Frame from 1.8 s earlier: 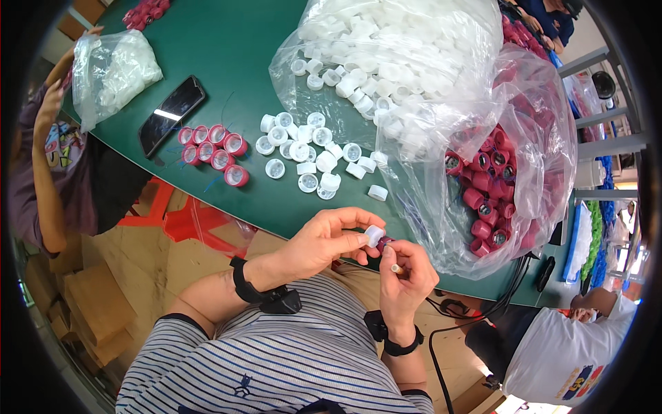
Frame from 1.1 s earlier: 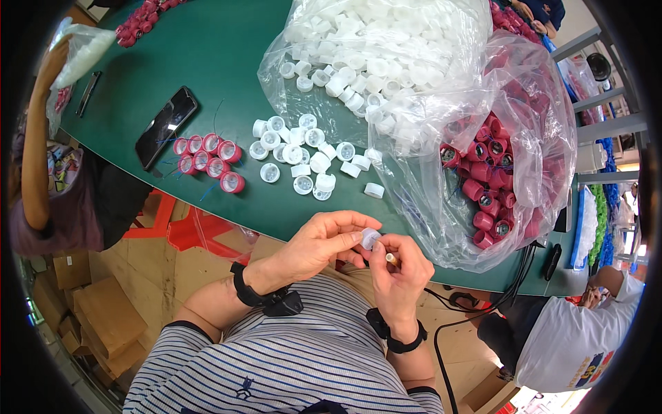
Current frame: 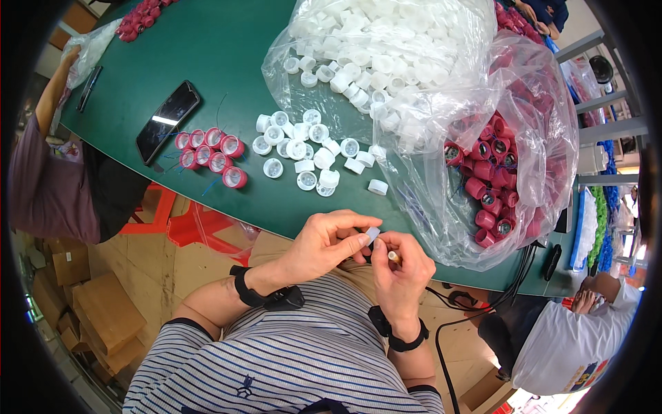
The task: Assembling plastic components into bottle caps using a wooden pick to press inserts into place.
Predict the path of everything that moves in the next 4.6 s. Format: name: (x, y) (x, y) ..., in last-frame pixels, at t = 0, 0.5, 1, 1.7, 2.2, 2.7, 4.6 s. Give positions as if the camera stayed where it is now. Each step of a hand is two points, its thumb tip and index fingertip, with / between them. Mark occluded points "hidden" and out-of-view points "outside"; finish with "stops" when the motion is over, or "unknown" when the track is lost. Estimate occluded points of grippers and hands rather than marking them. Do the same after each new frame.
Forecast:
wooden pick: (394, 257) (397, 266) (410, 272) (395, 273) (392, 269) (389, 269) (382, 269)
left hand: (362, 239)/(379, 226) (365, 248)/(379, 229) (369, 249)/(372, 236) (362, 244)/(370, 234) (359, 241)/(369, 234) (364, 248)/(371, 239) (360, 243)/(365, 218)
right hand: (374, 244)/(382, 238) (379, 248)/(384, 240) (382, 259)/(400, 236) (381, 250)/(385, 246) (378, 248)/(382, 244) stops

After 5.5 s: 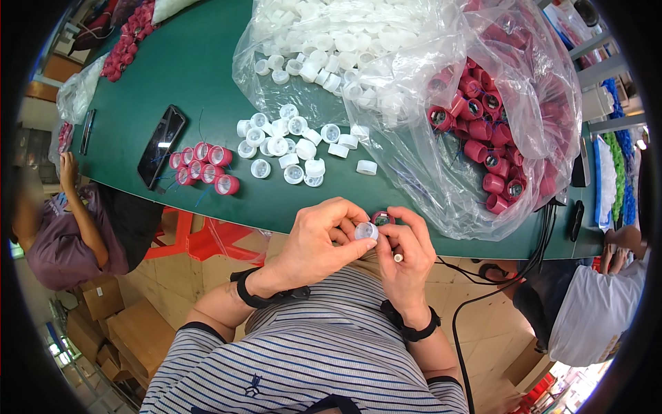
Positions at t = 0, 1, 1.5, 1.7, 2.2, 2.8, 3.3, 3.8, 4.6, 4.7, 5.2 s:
wooden pick: (398, 257) (409, 248) (414, 246) (412, 248) (417, 243) (414, 249) (411, 246) (407, 245) (448, 260) (450, 261) (411, 244)
white plastic insert: (366, 233) (378, 228) (384, 228) (387, 228) (392, 229) (387, 236) (387, 235) (378, 229) stops
left hand: (366, 240)/(364, 219) (374, 237)/(387, 217) (384, 237)/(389, 221) (391, 233)/(387, 224) (372, 236)/(387, 194) (378, 246)/(375, 223) (379, 246)/(372, 224) (370, 244)/(368, 235) (370, 241)/(371, 232) (369, 240)/(370, 232) (381, 240)/(374, 216)
right hand: (378, 234)/(382, 229) (380, 240)/(390, 213) (382, 238)/(391, 216) (381, 237)/(391, 216) (382, 236)/(391, 217) (380, 247)/(386, 225) (381, 245)/(383, 224) (378, 244)/(381, 221) (484, 258)/(452, 225) (483, 259)/(456, 224) (490, 239)/(437, 225)

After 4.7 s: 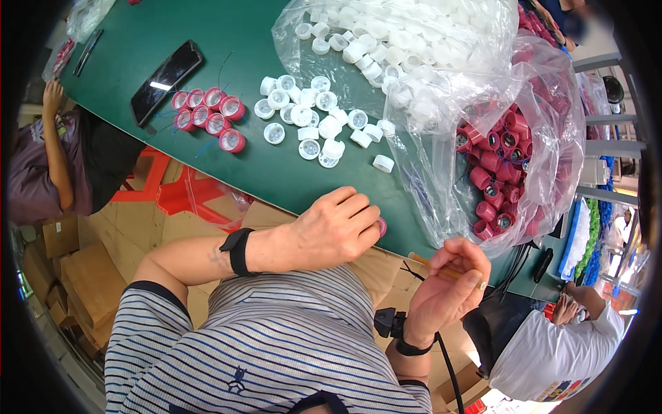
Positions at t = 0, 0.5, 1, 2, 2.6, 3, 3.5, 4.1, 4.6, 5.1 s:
wooden pick: (447, 271) (415, 247) (420, 248) (422, 255) (417, 252) (414, 255) (441, 250) (437, 253) (436, 243) (487, 202)
white plastic insert: (381, 227) (378, 225) (374, 228) (378, 223) (375, 227) (380, 227) (374, 222) (379, 222) (254, 152) hidden
red bottle cap: (381, 228) (377, 225) (374, 226) (376, 223) (375, 227) (378, 227) (373, 222) (379, 222) (254, 151) (250, 148)
left hand: (363, 233)/(367, 226) (374, 236)/(377, 212) (372, 236)/(376, 213) (372, 233)/(375, 209) (377, 234)/(377, 213) (380, 234)/(378, 215) (367, 234)/(369, 211) (365, 234)/(366, 225) (261, 169)/(256, 156) (278, 154)/(281, 140)
right hand: (478, 276)/(458, 239) (488, 260)/(445, 237) (426, 230)/(391, 232) (440, 231)/(396, 232) (416, 233)/(389, 241) (423, 234)/(392, 238) (511, 257)/(473, 255) (506, 258)/(471, 259) (497, 236)/(467, 247) (479, 193)/(487, 194)

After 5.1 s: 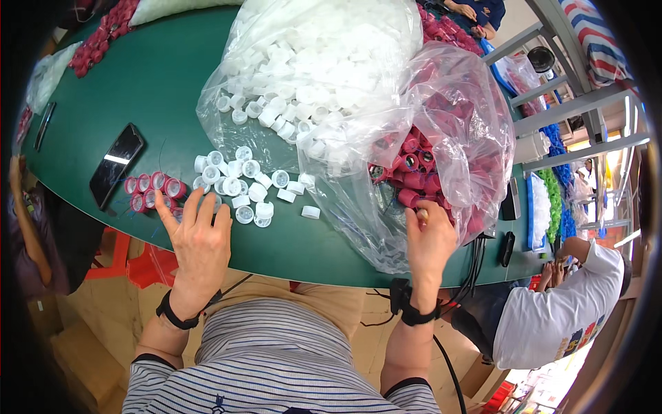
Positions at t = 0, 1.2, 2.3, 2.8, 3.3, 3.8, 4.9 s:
wooden pick: (422, 215) (338, 268) (320, 287) (329, 275) (329, 272) (310, 281) (319, 270)
white plastic insert: (212, 202) hidden (273, 242) (274, 244) (287, 245) (289, 251) (292, 254)
red bottle cap: (422, 205) (320, 247) (312, 252) (315, 252) (318, 252) (320, 252) hidden
left hand: (222, 221)/(221, 209) (304, 270)/(295, 229) (292, 264)/(285, 263) (278, 257)/(266, 240) (281, 251)/(292, 233) (282, 252)/(294, 241) (284, 255)/(299, 242)
right hand: (412, 210)/(420, 208) (317, 254)/(321, 243) (309, 266)/(302, 254) (311, 259)/(310, 252) (310, 257)/(311, 250) (303, 260)/(300, 253) (302, 263)/(303, 258)

